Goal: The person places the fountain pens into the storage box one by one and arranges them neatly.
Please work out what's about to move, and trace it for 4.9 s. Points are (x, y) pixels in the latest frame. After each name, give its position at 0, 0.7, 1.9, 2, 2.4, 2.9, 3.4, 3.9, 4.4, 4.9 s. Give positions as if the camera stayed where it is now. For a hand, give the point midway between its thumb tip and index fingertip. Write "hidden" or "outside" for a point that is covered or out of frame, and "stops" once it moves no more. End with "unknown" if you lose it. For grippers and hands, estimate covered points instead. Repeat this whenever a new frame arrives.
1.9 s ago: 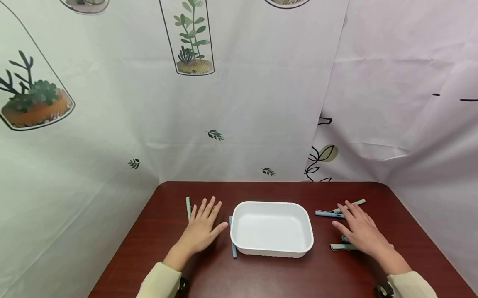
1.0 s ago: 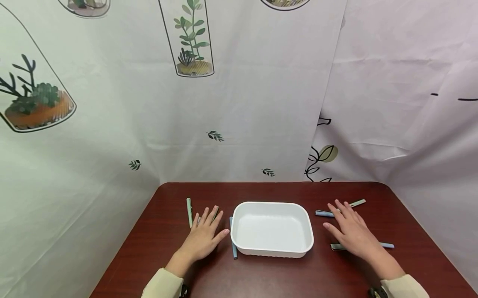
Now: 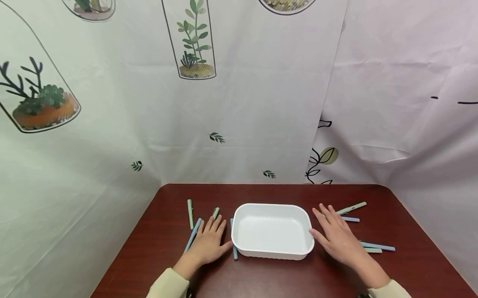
blue fountain pen: (234, 239) (234, 239) (224, 236) (224, 235) (222, 235) (220, 232) (219, 230) (222, 229) (227, 226) (233, 224)
left hand: (225, 234) (227, 234) (222, 237) (221, 237) (217, 240) (214, 239) (215, 235) (220, 231) (225, 228) (231, 226)
right hand: (310, 222) (299, 223) (293, 231) (293, 232) (291, 232) (293, 235) (296, 235) stops

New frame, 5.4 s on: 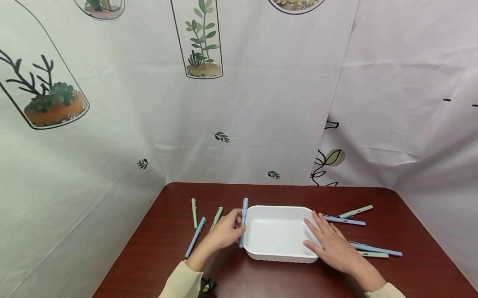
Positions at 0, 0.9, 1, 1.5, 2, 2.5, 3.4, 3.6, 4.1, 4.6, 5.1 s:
blue fountain pen: (243, 223) (260, 224) (262, 224) (277, 228) (288, 231) (293, 232) (300, 235) stops
left hand: (242, 223) (259, 224) (261, 225) (275, 230) (287, 234) (293, 235) (301, 241) (301, 243) (300, 245) (292, 235) (278, 219)

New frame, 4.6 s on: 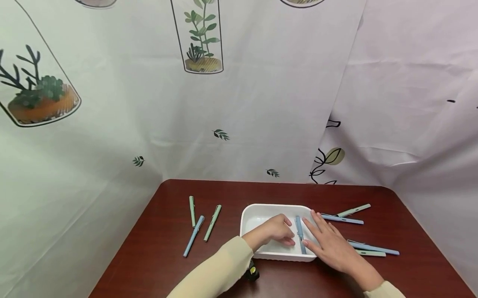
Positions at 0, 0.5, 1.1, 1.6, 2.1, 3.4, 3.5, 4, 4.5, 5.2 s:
green fountain pen: (213, 223) (213, 223) (213, 223) (213, 223) (213, 223) (214, 223) (214, 224) (219, 218) (224, 217) (236, 217)
left hand: (292, 235) (279, 220) (248, 209) (225, 209) (216, 210) (209, 222) (210, 223) (216, 217) (221, 218) (234, 220)

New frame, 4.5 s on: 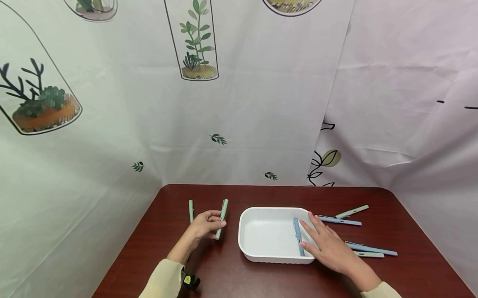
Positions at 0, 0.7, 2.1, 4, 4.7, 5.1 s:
green fountain pen: (222, 219) (233, 220) (260, 222) (281, 232) (288, 236) (290, 236)
left hand: (219, 221) (232, 222) (259, 229) (282, 239) (289, 244) (291, 247)

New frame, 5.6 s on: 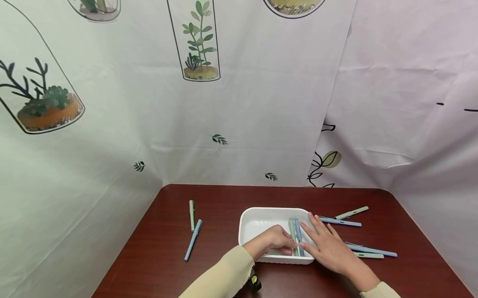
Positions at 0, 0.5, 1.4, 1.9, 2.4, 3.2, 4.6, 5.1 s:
left hand: (293, 250) (288, 245) (266, 229) (245, 225) (217, 219) (189, 227) (189, 241) (191, 246)

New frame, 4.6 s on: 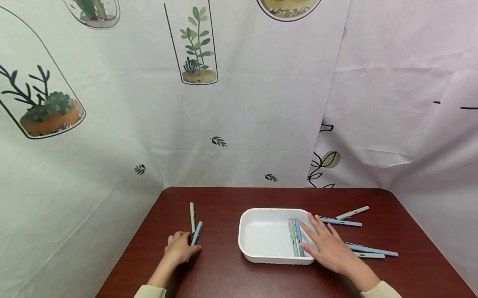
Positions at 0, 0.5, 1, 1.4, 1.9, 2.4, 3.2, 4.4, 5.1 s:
blue fountain pen: (194, 241) (195, 243) (199, 240) (206, 236) (215, 232) (226, 230) (242, 227) (267, 226) (275, 227)
left hand: (190, 243) (191, 248) (193, 246) (201, 244) (211, 239) (222, 236) (239, 234) (265, 234) (273, 236)

